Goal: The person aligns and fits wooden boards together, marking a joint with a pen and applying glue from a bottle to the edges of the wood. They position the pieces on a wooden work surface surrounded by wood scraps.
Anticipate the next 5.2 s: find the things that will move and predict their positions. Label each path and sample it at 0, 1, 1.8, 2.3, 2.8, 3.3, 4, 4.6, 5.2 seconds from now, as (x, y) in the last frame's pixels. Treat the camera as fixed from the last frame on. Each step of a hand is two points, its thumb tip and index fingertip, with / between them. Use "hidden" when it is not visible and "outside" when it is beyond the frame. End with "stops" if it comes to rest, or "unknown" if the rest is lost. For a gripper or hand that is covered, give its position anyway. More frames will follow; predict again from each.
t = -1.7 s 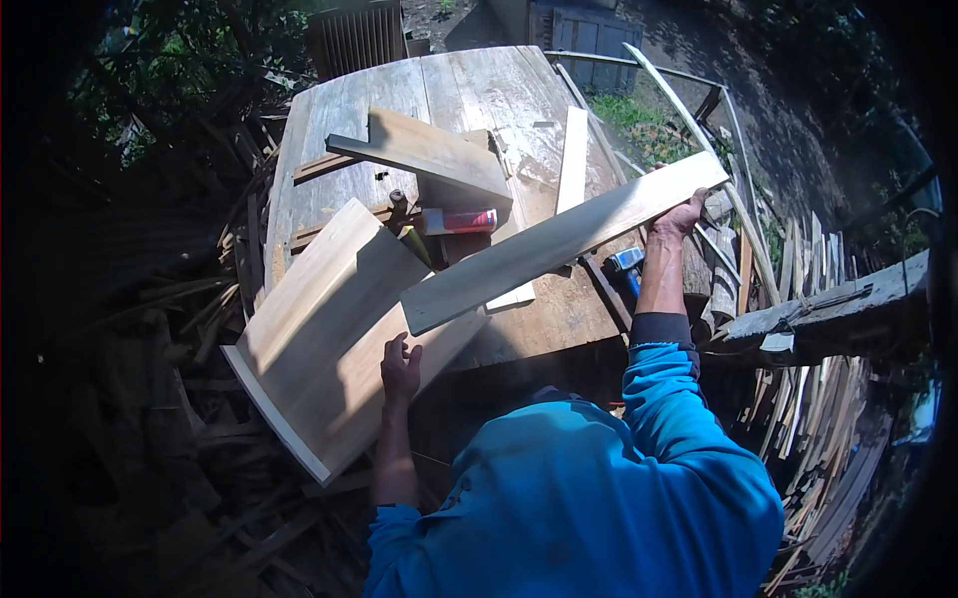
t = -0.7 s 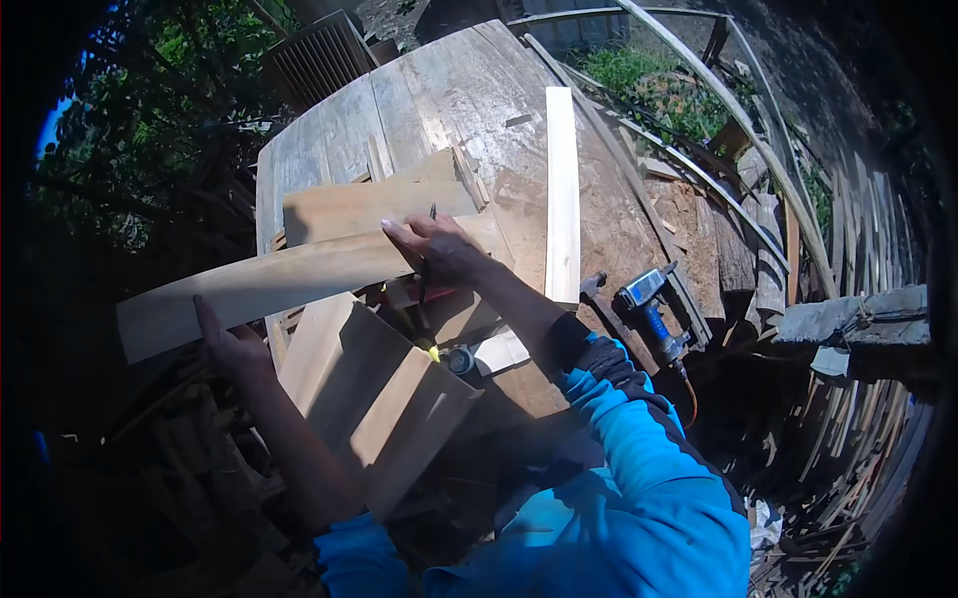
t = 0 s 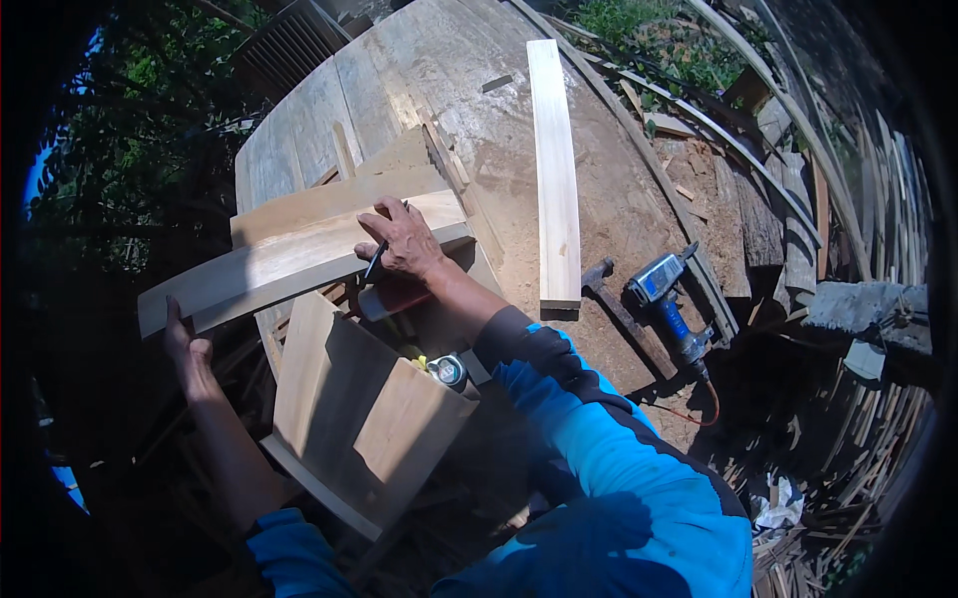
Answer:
black pen: (377, 257) (530, 283) (559, 364) stops
left hand: (169, 294)/(177, 291) (338, 289)/(325, 224) (311, 292)/(309, 227) (316, 289)/(321, 225) (324, 288)/(328, 228) (340, 291)/(334, 231) (338, 293)/(337, 232) (324, 296)/(305, 257) (219, 273)/(221, 278)
right hand: (358, 252)/(362, 218) (506, 276)/(498, 260) (799, 356)/(833, 351) (857, 382)/(878, 377) (859, 389)/(880, 380) (858, 395)/(878, 380) (443, 328)/(436, 261) (393, 282)/(357, 224) (385, 255)/(350, 204)

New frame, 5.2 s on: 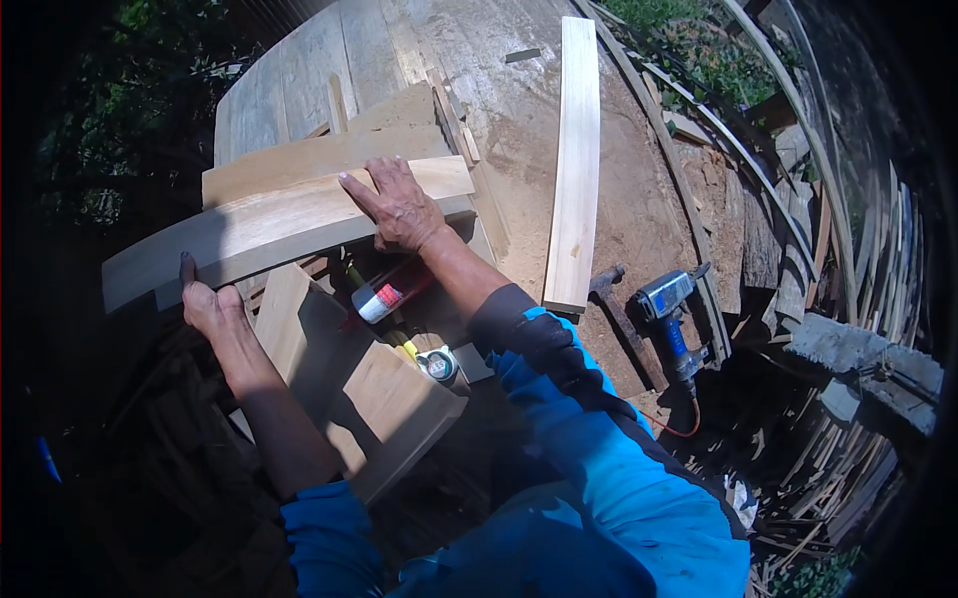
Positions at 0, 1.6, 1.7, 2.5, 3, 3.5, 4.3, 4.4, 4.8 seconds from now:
long tan wooden board: (284, 215) (282, 170) (280, 172) (270, 157) (266, 156) (263, 142) (260, 205) (261, 209) (324, 170)
red and white glue bottle: (392, 290) (392, 290) (392, 290) (392, 290) (404, 257) (284, 246) (283, 288) (299, 338) (344, 455)
left hand: (187, 248)/(190, 252) (182, 215)/(183, 212) (183, 215)/(184, 213) (181, 199)/(186, 203) (419, 287)/(381, 244) (298, 246)/(290, 247) (272, 277)/(282, 268) (279, 331)/(297, 323) (330, 465)/(338, 431)
right hand: (377, 233)/(342, 175) (365, 193)/(335, 135) (365, 192)/(335, 134) (359, 184)/(330, 120) (361, 178)/(331, 117) (388, 167)/(349, 110) (403, 218)/(368, 167) (402, 223)/(364, 171) (403, 216)/(372, 154)

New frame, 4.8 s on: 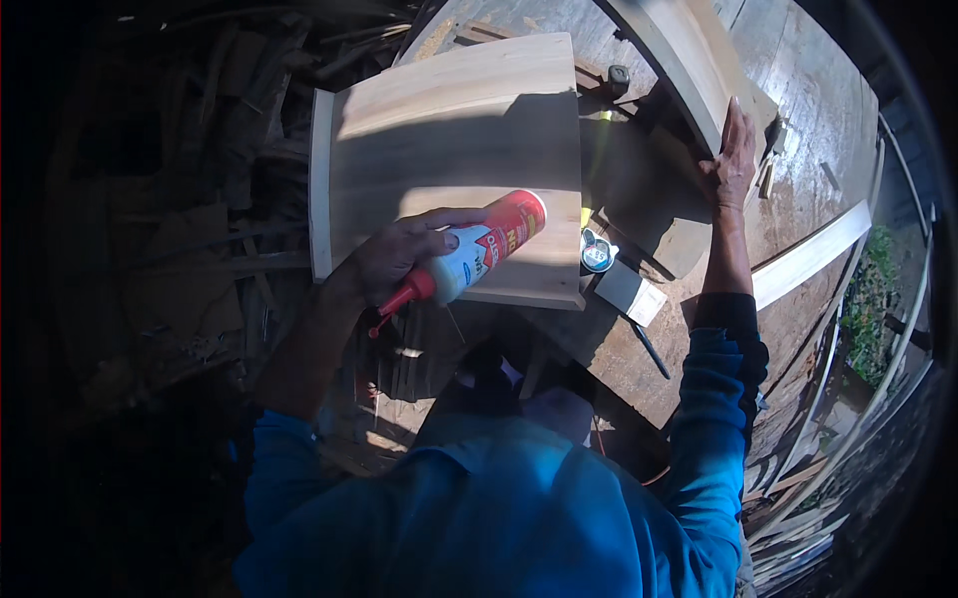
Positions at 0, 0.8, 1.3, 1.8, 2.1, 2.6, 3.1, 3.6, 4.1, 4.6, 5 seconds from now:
long tan wooden board: (692, 52) (622, 14) (616, 36) (649, 47) (644, 25) (613, 22) (605, 5) (492, 11) (465, 164) (479, 174) (479, 174)
long whitish wooden board: (801, 262) (801, 262) (801, 262) (801, 262) (801, 262) (801, 262) (801, 262) (801, 262) (801, 262) (787, 253) (868, 274)
red and white glue bottle: (482, 247) (684, 356) (740, 389) (648, 407) (647, 402) (644, 378) (652, 392) (656, 404) (629, 431) (646, 410) (650, 398)
left hand: (451, 240)/(478, 216) (602, 451)/(627, 439) (639, 419)/(659, 404) (650, 409)/(651, 405) (634, 423)/(654, 402) (639, 411)/(646, 394) (656, 387)/(651, 397) (666, 404)/(667, 401) (644, 435)/(642, 425) (639, 402)/(653, 385) (727, 351)/(728, 301)
right hand: (692, 145)/(736, 97) (671, 139)/(712, 88) (681, 120)/(697, 80) (674, 139)/(713, 88) (682, 134)/(737, 89) (673, 157)/(714, 100) (676, 162)/(726, 99) (647, 143)/(675, 115) (504, 214)/(515, 210) (751, 240)/(781, 272) (815, 287)/(814, 284)

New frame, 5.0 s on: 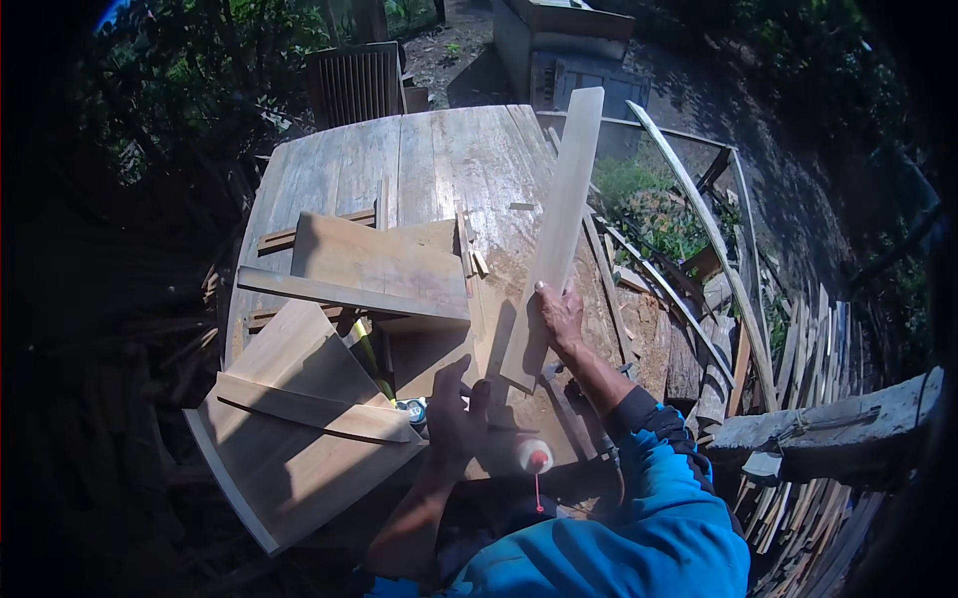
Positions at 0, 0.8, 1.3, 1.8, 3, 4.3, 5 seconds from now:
long whitish wooden board: (560, 232) (286, 287) (317, 257) (330, 271) (331, 276) (329, 255) (324, 238)
left hand: (490, 382)/(470, 359) (224, 339)/(239, 253) (246, 276)/(257, 210) (186, 249)/(156, 249) (240, 263)/(242, 271) (247, 239)/(246, 245) (252, 224)/(248, 230)
right hand: (540, 283)/(546, 281) (353, 316)/(349, 248) (360, 291)/(380, 246) (370, 287)/(385, 256) (376, 298)/(393, 264) (385, 276)/(395, 248) (387, 262)/(397, 236)

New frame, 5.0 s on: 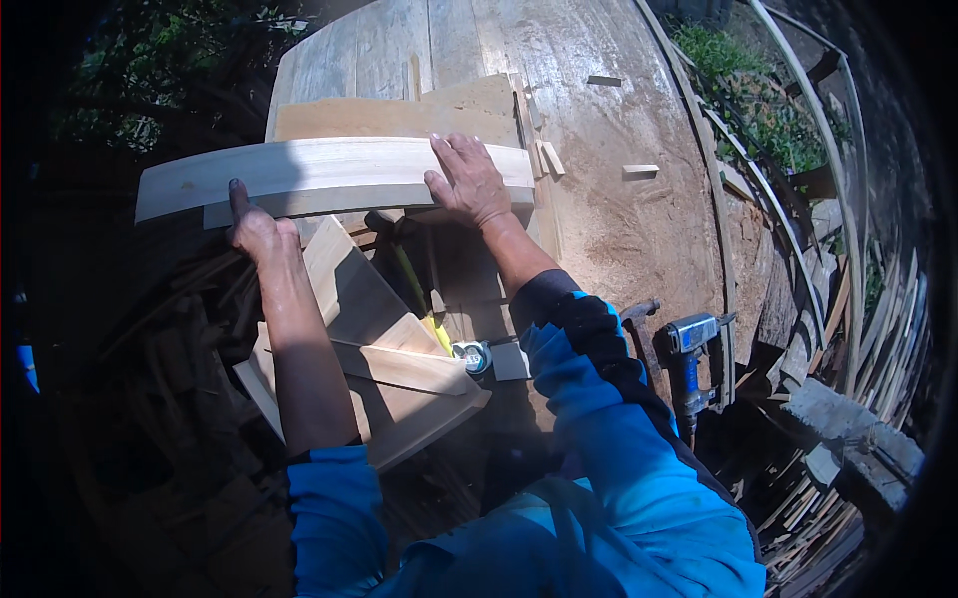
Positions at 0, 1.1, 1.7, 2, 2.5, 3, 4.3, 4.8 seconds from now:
long whitish wooden board: (332, 163) (338, 147) (337, 190) (340, 187) (337, 166) (340, 151) (342, 180) (338, 183)
left hand: (235, 176)/(238, 179) (234, 162)/(240, 164) (235, 201)/(242, 208) (238, 200)/(243, 207) (238, 182)/(240, 182) (238, 168)/(237, 177) (240, 198)/(244, 204) (236, 198)/(243, 209)
right hand: (427, 175)/(437, 136) (421, 160)/(433, 123) (424, 201)/(436, 160) (426, 198)/(438, 157) (426, 179)/(437, 138) (424, 165)/(435, 125) (428, 194)/(440, 154) (426, 196)/(439, 155)

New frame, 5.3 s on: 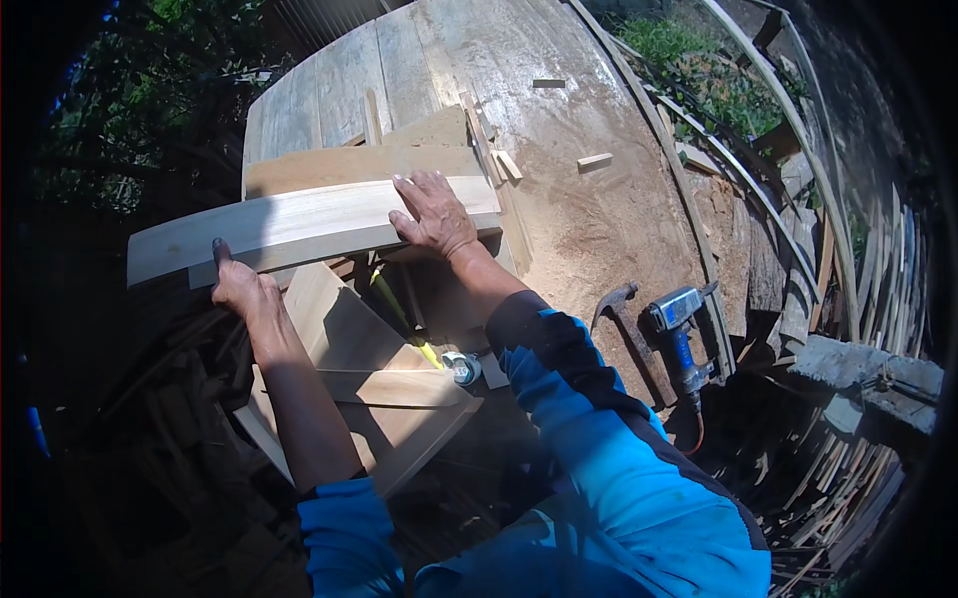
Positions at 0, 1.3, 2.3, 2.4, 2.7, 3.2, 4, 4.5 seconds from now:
long whitish wooden board: (308, 214) (311, 195) (311, 185) (314, 182) (311, 180) (311, 176) (314, 164) (312, 160)
left hand: (219, 237)/(223, 244) (215, 221)/(218, 223) (212, 210)/(216, 213) (213, 208)/(217, 212) (211, 207)/(216, 212) (211, 202)/(216, 206) (210, 192)/(215, 199) (210, 186)/(217, 195)
right hand: (392, 218)/(399, 177) (387, 200)/(395, 160) (383, 187)/(393, 151) (384, 186)/(394, 150) (383, 186)/(392, 149) (382, 180)/(391, 144) (379, 172)/(389, 138) (378, 165)/(388, 133)

